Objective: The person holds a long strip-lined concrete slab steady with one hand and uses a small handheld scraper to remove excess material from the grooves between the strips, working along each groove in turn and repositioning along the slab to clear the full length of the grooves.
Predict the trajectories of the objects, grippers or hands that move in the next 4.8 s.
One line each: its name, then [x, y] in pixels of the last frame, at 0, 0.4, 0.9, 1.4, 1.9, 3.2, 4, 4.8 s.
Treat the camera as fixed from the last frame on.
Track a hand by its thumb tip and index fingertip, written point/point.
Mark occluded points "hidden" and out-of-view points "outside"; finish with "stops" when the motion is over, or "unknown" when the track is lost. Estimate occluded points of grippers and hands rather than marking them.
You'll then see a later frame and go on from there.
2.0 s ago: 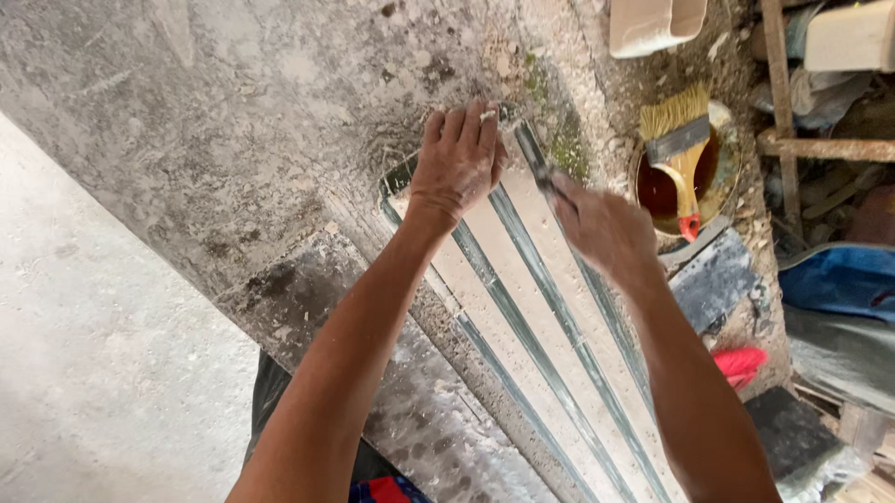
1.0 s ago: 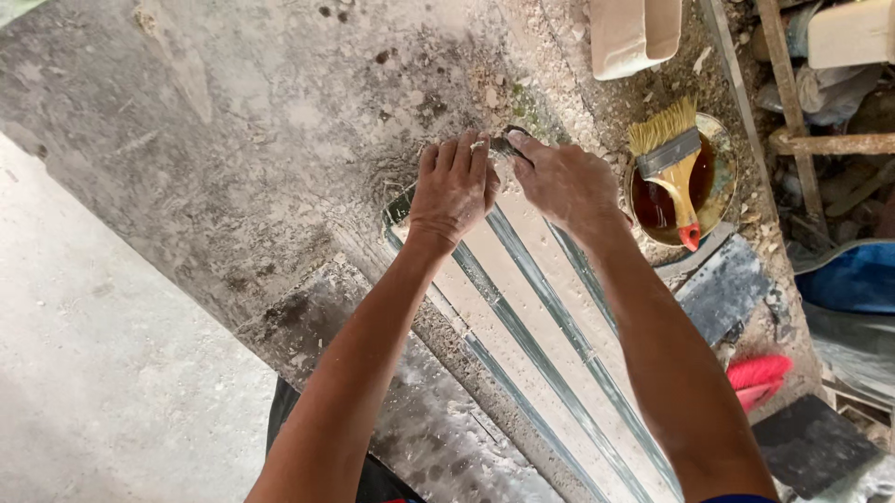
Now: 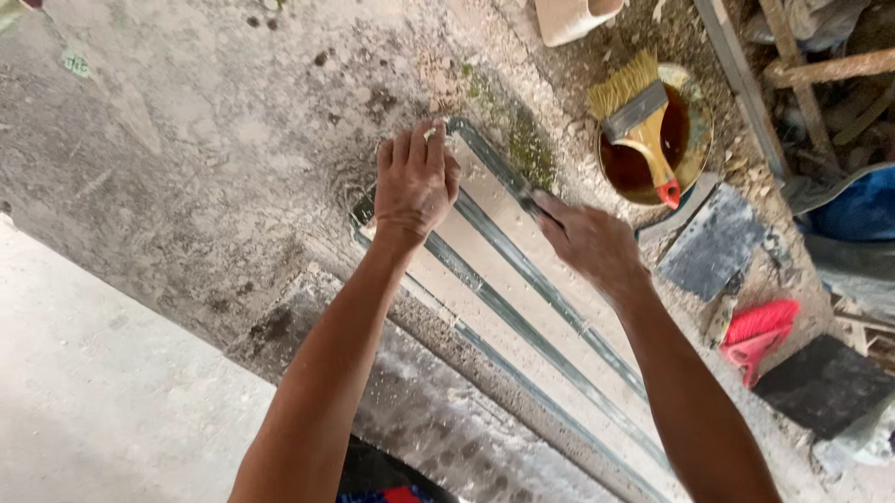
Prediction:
small metal scraper with red handle: [545, 214] [579, 258] [529, 210] [578, 270] [582, 332] [484, 202] [447, 222] [535, 261]
left hand: [443, 148]/[434, 119] [444, 150]/[433, 118] [438, 145]/[428, 116] [436, 151]/[426, 120] [436, 150]/[423, 119] [448, 126]/[441, 93] [397, 119]/[390, 81] [411, 129]/[399, 100]
right hand: [552, 231]/[548, 210] [582, 271]/[580, 244] [531, 222]/[531, 194] [579, 283]/[573, 260] [573, 333]/[574, 303] [490, 224]/[493, 200] [459, 250]/[468, 236] [526, 262]/[534, 243]

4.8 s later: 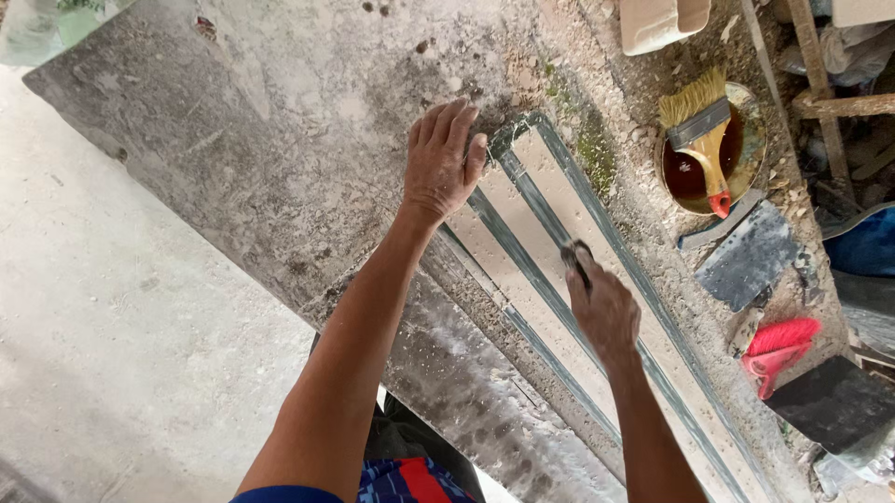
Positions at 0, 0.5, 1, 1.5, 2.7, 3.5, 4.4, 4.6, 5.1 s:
small metal scraper with red handle: [578, 265] [528, 224] [489, 186] [530, 268] [599, 362] [539, 370] [551, 319] [506, 263] [481, 245]
left hand: [486, 129]/[475, 101] [473, 147]/[476, 130] [468, 156]/[474, 141] [456, 176]/[466, 153] [441, 165]/[441, 147] [451, 134]/[448, 113] [496, 115]/[476, 70] [487, 113]/[474, 65] [496, 127]/[478, 72]
right hand: [570, 266]/[577, 249] [521, 224]/[527, 201] [484, 205]/[493, 192] [535, 272]/[520, 239] [597, 378]/[603, 356] [522, 381]/[527, 351] [549, 337]/[545, 300] [502, 283]/[501, 253] [482, 269]/[488, 240]

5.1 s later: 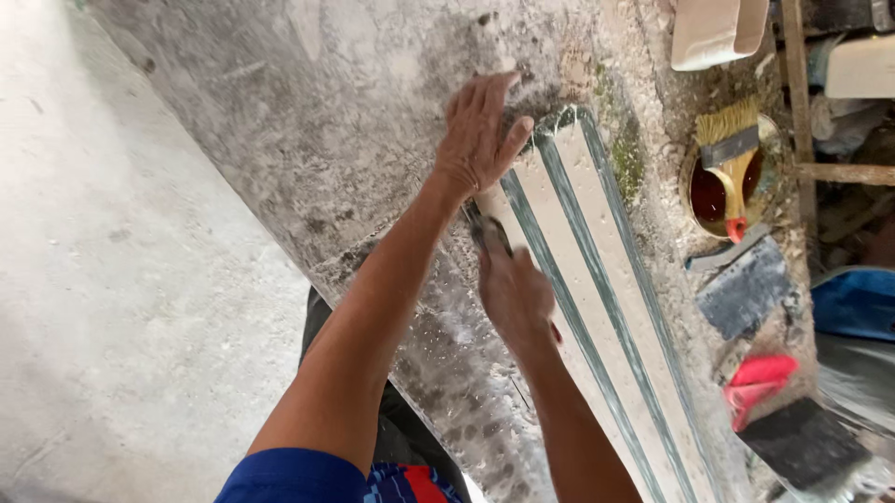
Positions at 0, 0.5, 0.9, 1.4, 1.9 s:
small metal scraper with red handle: [491, 238] [470, 223] [466, 237] [518, 344] [516, 366]
left hand: [535, 117]/[520, 63] [539, 134]/[527, 73] [536, 141]/[526, 79] [533, 153]/[524, 95] [517, 169]/[507, 109]
right hand: [489, 262]/[498, 235] [464, 249]/[468, 223] [458, 265]/[459, 228] [511, 347]/[509, 311] [512, 381]/[506, 348]

